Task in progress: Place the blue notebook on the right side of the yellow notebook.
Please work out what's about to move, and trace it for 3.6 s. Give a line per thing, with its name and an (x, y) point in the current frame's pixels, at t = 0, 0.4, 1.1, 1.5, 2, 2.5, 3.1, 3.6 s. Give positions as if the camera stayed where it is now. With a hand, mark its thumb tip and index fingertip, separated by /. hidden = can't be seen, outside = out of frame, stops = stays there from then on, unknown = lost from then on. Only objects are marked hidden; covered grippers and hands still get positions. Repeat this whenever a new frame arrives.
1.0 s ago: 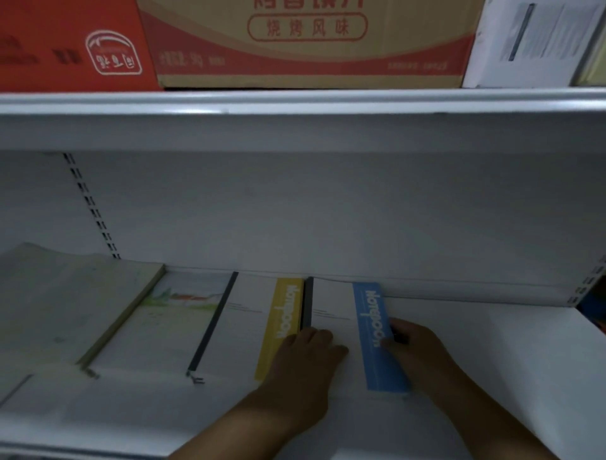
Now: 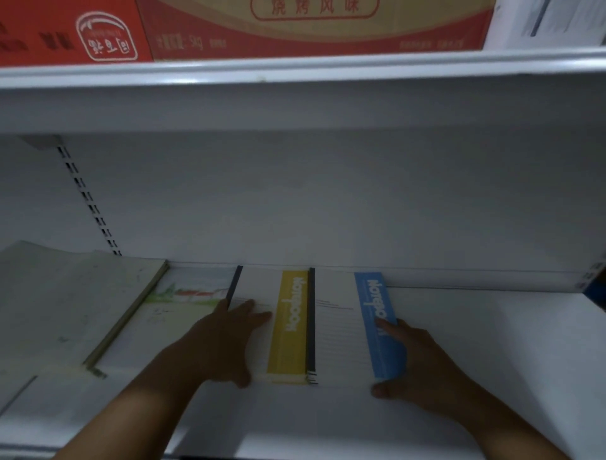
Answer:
blue and white notebook: (350, 327) (351, 328) (349, 325) (321, 313) (262, 324) (268, 321) (265, 320) (259, 323)
left hand: (251, 380)/(270, 303) (255, 386)/(273, 305) (328, 337)/(319, 339) (275, 311)/(285, 290) (232, 336)/(220, 304) (268, 378)/(269, 313) (266, 383)/(288, 321) (259, 385)/(272, 317)
right hand: (367, 396)/(375, 310) (376, 403)/(375, 313) (361, 377)/(367, 316) (375, 350)/(372, 316) (373, 403)/(367, 323) (370, 403)/(366, 322) (360, 400)/(372, 321) (355, 398)/(386, 315)

